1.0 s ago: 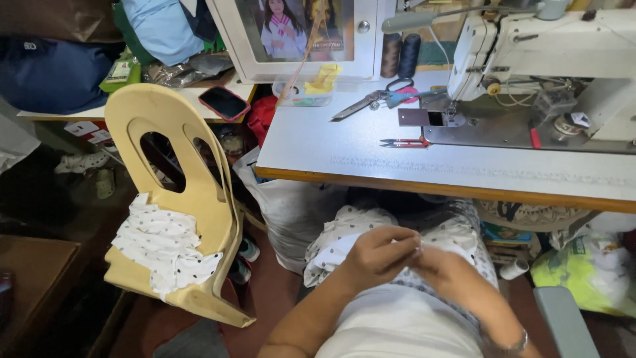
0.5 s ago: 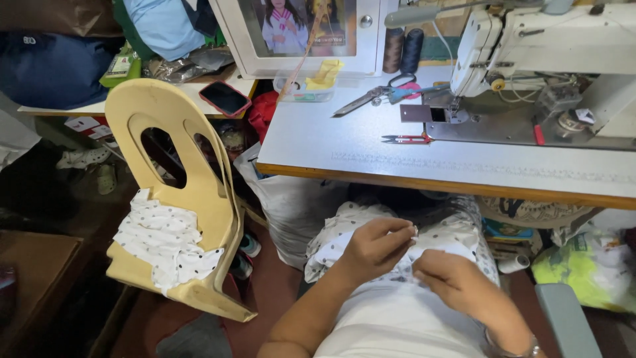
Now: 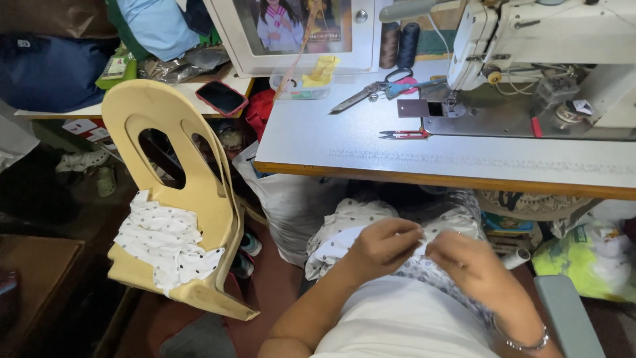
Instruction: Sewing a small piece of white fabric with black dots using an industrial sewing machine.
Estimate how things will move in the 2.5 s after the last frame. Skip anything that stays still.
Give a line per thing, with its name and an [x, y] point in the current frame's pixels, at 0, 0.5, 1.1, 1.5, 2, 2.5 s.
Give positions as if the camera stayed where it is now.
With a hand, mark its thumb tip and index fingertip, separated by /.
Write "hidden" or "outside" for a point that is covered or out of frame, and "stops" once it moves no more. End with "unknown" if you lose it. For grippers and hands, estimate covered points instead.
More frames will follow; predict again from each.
small metal bobbin with white thread: [421, 236] [434, 246] [436, 239] [449, 244] [426, 235] [413, 218]
left hand: [421, 245]/[423, 236] [431, 251]/[433, 245] [430, 246]/[433, 234] [442, 249]/[446, 241] [423, 237]/[426, 230] [413, 227]/[414, 217]
right hand: [430, 255]/[431, 260] [439, 238]/[434, 243] [428, 256]/[428, 261] [441, 245]/[433, 237] [422, 254]/[421, 260] [415, 257]/[412, 256]

